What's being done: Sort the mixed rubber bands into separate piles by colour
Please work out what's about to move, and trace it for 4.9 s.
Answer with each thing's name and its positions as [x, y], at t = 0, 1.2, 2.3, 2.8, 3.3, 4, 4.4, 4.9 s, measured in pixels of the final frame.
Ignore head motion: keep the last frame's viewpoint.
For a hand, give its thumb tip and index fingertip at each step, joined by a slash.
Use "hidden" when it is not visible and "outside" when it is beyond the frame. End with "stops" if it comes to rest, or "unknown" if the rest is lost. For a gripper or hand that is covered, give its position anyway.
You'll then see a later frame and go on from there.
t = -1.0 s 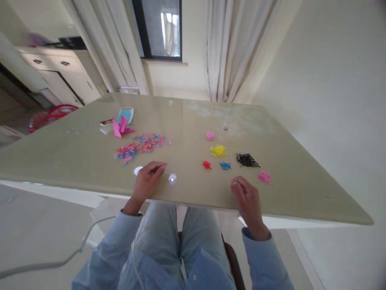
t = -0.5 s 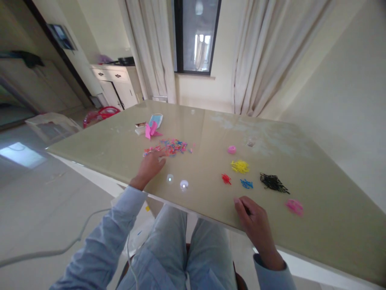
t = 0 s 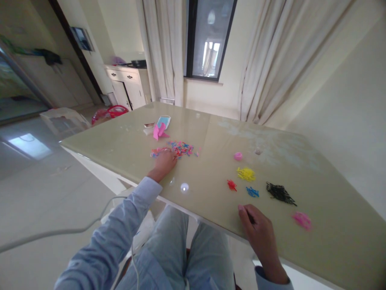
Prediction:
blue rubber band: hidden hidden hidden hidden hidden hidden [185, 158] [192, 156]
left hand: [175, 157]/[175, 159] [229, 179]/[221, 185] [254, 187]/[251, 190] [217, 178]/[220, 179] [193, 178]/[197, 179] [193, 180]/[194, 184] [193, 177]/[194, 181] [192, 176]/[193, 180]
right hand: [241, 208]/[244, 220] [241, 206]/[243, 221] [240, 207]/[239, 217] [242, 207]/[246, 223] [223, 187]/[224, 197] [181, 159]/[179, 161] [185, 160]/[184, 161] [194, 157]/[195, 156]

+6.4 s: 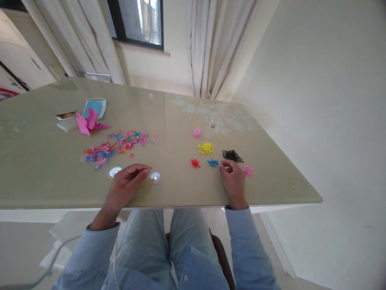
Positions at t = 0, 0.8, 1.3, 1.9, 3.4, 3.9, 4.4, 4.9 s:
red rubber band: hidden hidden hidden hidden [179, 159] [202, 154] hidden hidden
left hand: [151, 170]/[150, 170] [137, 164]/[138, 163] [125, 159]/[124, 153] [125, 159]/[127, 157] [177, 159]/[176, 158] [206, 157]/[199, 153] [193, 161]/[196, 162] [172, 163]/[175, 162]
right hand: [221, 165]/[221, 163] [220, 170]/[219, 168] [212, 161]/[215, 156] [214, 162]/[215, 160] [218, 177]/[214, 175] stops

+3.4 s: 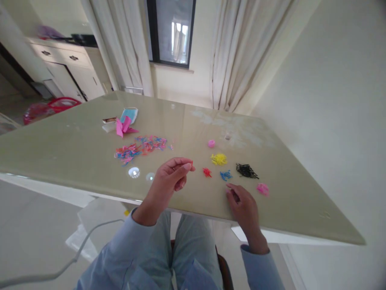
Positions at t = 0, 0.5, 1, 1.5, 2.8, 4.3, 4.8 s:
red rubber band: [192, 164] [214, 163] hidden hidden hidden hidden hidden
left hand: [191, 164]/[190, 163] [218, 166]/[211, 162] [205, 169]/[208, 171] [185, 169]/[188, 168] [160, 168]/[165, 167] stops
right hand: [229, 189]/[225, 186] [229, 190]/[225, 188] [229, 189]/[226, 188] [228, 189]/[225, 188] [154, 148]/[155, 152] [152, 151]/[151, 153] [151, 151]/[150, 154]

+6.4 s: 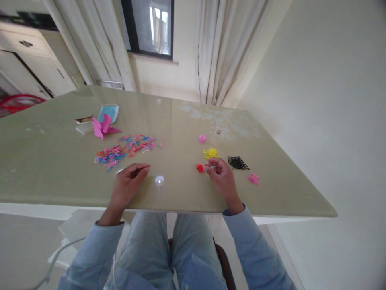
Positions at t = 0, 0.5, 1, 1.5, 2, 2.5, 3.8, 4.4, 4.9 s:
red rubber band: hidden hidden hidden hidden hidden hidden [146, 155] [202, 161] [206, 174]
left hand: [150, 168]/[150, 167] [149, 168]/[149, 167] [148, 167]/[150, 167] [148, 168]/[150, 167] [148, 167]/[150, 167] [125, 162]/[129, 157] [148, 155]/[146, 160] [201, 163]/[197, 170] [198, 165]/[199, 169]
right hand: [205, 166]/[208, 162] [207, 165]/[206, 162] [212, 177]/[211, 170] [203, 171]/[205, 160] [207, 174]/[209, 166] [208, 175]/[206, 173] [206, 177]/[204, 181] [207, 176]/[205, 184] [225, 175]/[221, 180]

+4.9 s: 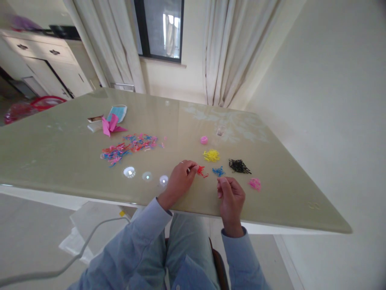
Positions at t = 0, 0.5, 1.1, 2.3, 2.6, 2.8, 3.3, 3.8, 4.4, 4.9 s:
red rubber band: hidden hidden hidden hidden [138, 144] [136, 141] [170, 149] [208, 175] [208, 173] hidden
left hand: [196, 166]/[198, 170] [200, 168]/[201, 170] [171, 170]/[173, 174] [158, 172]/[162, 178] [158, 172]/[162, 178] [158, 172]/[162, 178] [157, 172]/[160, 177] stops
right hand: [222, 177]/[219, 183] [228, 177]/[223, 182] [224, 177]/[221, 181] [139, 148]/[139, 151] [137, 144]/[139, 148] [134, 140]/[137, 142] [172, 149]/[173, 151] [211, 175]/[210, 178] [210, 170]/[207, 172] [207, 169]/[203, 169]

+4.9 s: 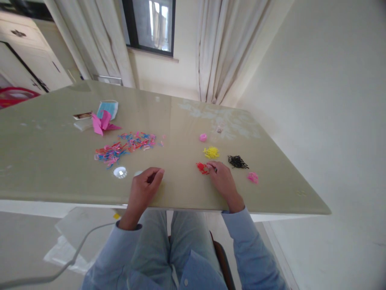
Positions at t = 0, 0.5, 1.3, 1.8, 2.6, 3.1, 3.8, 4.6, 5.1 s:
red rubber band: hidden hidden hidden hidden hidden [137, 151] [210, 164] hidden hidden
left hand: [163, 171]/[162, 176] [163, 171]/[163, 176] [163, 171]/[163, 177] [130, 159]/[132, 156] [127, 146]/[131, 148] [135, 147]/[139, 156] [206, 165]/[207, 166] [194, 168]/[196, 169] [147, 165]/[150, 166]
right hand: [209, 166]/[204, 166] [211, 172]/[208, 168] [213, 173]/[209, 170] [212, 175]/[216, 186] [209, 177]/[215, 189] [208, 176]/[215, 189] [210, 175]/[215, 189] stops

